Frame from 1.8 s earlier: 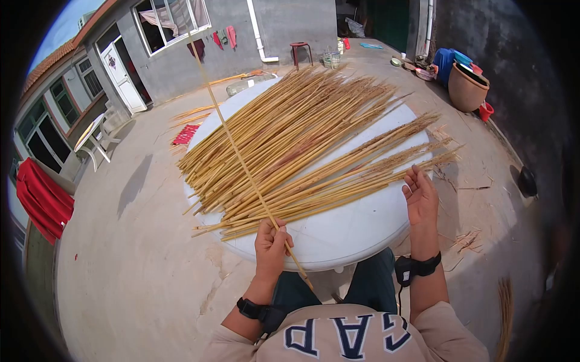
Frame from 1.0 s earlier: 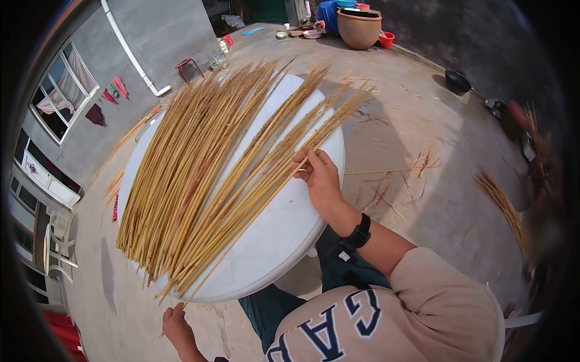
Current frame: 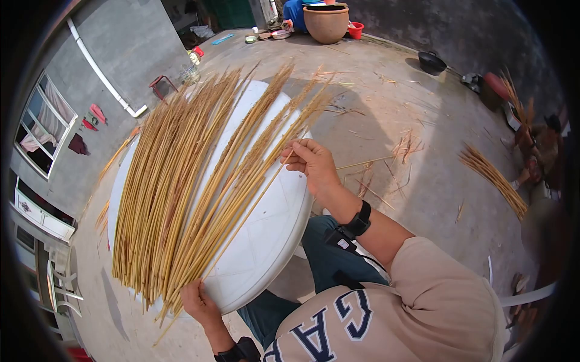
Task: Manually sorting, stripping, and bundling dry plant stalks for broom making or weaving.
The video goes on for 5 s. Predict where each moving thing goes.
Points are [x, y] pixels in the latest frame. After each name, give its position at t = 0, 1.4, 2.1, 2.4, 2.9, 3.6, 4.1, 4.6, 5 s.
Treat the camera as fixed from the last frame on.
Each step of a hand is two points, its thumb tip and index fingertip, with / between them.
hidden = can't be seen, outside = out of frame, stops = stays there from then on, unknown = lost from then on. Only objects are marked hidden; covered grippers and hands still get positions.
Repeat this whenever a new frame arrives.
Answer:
thin dry stalk: [241, 226] [244, 226] [243, 228] [245, 226] [244, 228] [245, 225] [246, 225] [247, 229] [212, 263]
left hand: [199, 285]/[199, 282] [201, 289]/[198, 289] [202, 289]/[198, 288] [201, 290]/[197, 289] [201, 290]/[198, 290] [200, 290]/[197, 289] [202, 289]/[199, 288] [205, 287]/[202, 284] [210, 282]/[205, 278]
right hand: [297, 141]/[292, 149] [338, 115]/[331, 112] [346, 108]/[335, 110] [334, 119]/[331, 112] [337, 118]/[333, 114] [334, 117]/[327, 115] [339, 116]/[331, 116] [349, 103]/[353, 92] [273, 165]/[269, 160]

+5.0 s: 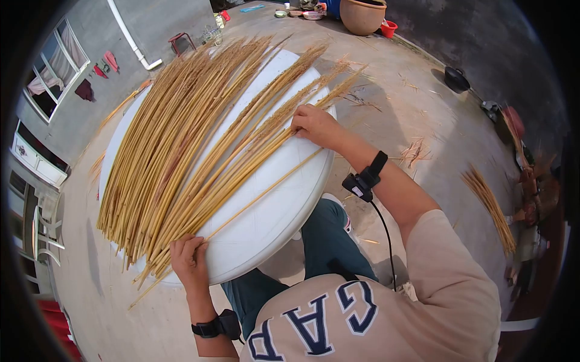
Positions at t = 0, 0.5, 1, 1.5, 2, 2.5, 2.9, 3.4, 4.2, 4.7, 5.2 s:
dry stalk with reddish streak: hidden [184, 184] [204, 220] [204, 231] [196, 233] [195, 229] [199, 226] [193, 230] [196, 226] stops
left hand: [202, 252]/[197, 247] [201, 251]/[194, 244] [163, 261]/[167, 242] [165, 259]/[174, 248] [162, 257]/[169, 254] [154, 261]/[164, 257] stops
right hand: [291, 137]/[288, 132] [298, 117]/[295, 113] [254, 185]/[252, 180] [230, 213]/[227, 209] [219, 218]/[220, 213] [236, 172]/[235, 171] [244, 193]/[244, 192] [221, 205]/[215, 202] [248, 191]/[249, 189] [253, 178]/[242, 165] [249, 184]/[243, 180]

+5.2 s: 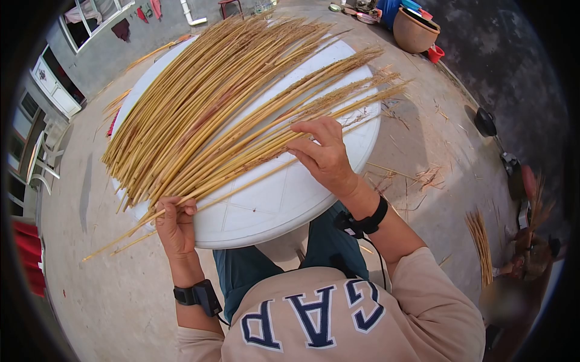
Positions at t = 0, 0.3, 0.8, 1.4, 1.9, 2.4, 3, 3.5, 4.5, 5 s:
right hand: [297, 151]/[295, 144] [297, 154]/[298, 152] [331, 122]/[332, 119] [308, 141]/[306, 123] [301, 146]/[301, 143] [328, 132]/[327, 122] [305, 149]/[303, 147] [359, 108]/[359, 104] [318, 148]/[315, 146] [399, 107]/[401, 104]

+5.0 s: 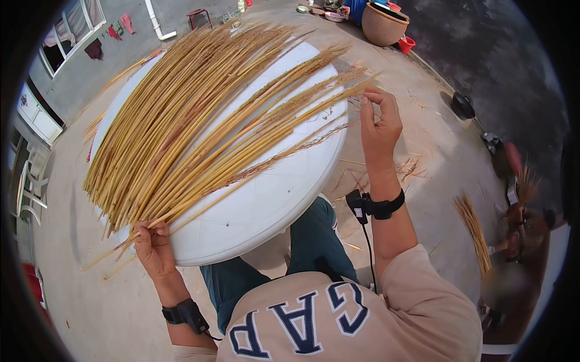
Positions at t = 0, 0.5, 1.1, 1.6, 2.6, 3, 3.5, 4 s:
thin dry stalk: [225, 195] [225, 195] [225, 195] [225, 195] [216, 235] [216, 221] [224, 203] [224, 203]
dry stalk with reddish streak: [208, 190] [211, 189] [219, 193] [216, 189] [210, 235] [204, 225] [216, 198] [216, 198]
left hand: [136, 231]/[146, 225] [134, 231]/[145, 221] [133, 226]/[146, 215] [141, 222]/[153, 205] [101, 288]/[103, 275] [151, 256]/[132, 239] [219, 220]/[219, 198] [219, 220]/[217, 197]
right hand: [360, 104]/[363, 100] [322, 144]/[320, 138] [315, 140]/[312, 121] [283, 165]/[281, 161] [311, 183]/[300, 174] [311, 165]/[300, 159] [292, 129]/[286, 122] [268, 125]/[268, 122]

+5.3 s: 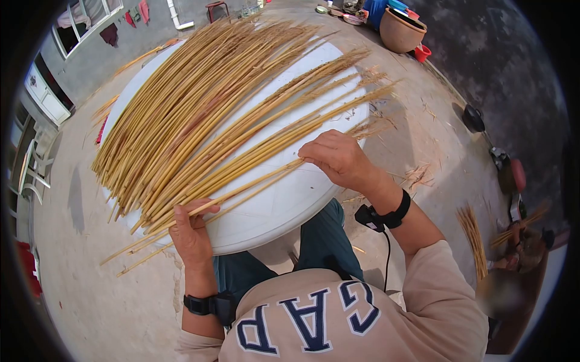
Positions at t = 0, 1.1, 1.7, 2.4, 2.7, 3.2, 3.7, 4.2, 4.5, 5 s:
dry stalk with seed head: [243, 188] [243, 184] [244, 184] [239, 185] [234, 180] [245, 172] [246, 173] [243, 174] [242, 174] [238, 175]
left hand: [173, 207]/[204, 202] [164, 208]/[201, 210] [168, 209]/[201, 207] [179, 206]/[210, 207] [165, 211]/[193, 209] [173, 211]/[198, 206] [181, 214]/[202, 204] [180, 212]/[201, 204] [181, 210]/[201, 202] [167, 210]/[190, 202]
right hand: [308, 160]/[310, 158] [344, 130]/[347, 122] [313, 157]/[314, 153] [319, 136]/[319, 133] [349, 108]/[350, 109] [306, 142]/[304, 146] [307, 134]/[303, 139] [303, 142]/[303, 146] [309, 139]/[313, 138] [410, 106]/[394, 106]

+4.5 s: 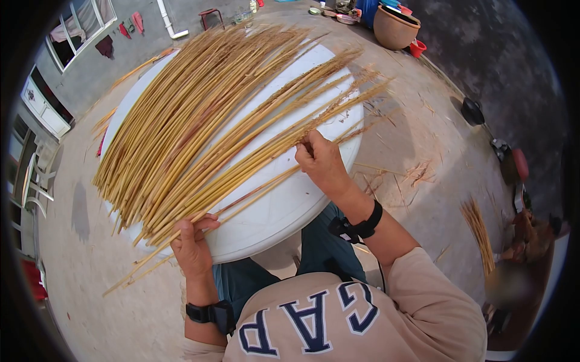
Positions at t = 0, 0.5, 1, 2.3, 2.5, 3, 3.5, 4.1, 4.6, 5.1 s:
dry stalk with seed head: [236, 185] [233, 186] [233, 196] [213, 200] [211, 197] [229, 183] [238, 189] [240, 199] [233, 203] [233, 203]
left hand: [178, 222]/[198, 213] [165, 222]/[188, 214] [168, 224]/[189, 218] [176, 217]/[197, 216] [179, 220]/[195, 215] [175, 220]/[195, 215] [174, 221]/[193, 215] [179, 220]/[192, 217] [169, 219]/[185, 216] [171, 220]/[187, 216]
right hand: [301, 146]/[305, 144] [403, 106]/[386, 107] [291, 151]/[284, 149] [358, 101]/[357, 97] [356, 116]/[354, 117] [350, 121]/[351, 113] [284, 173]/[285, 164] [290, 177]/[291, 175] [316, 140]/[313, 137] [285, 184]/[284, 181]

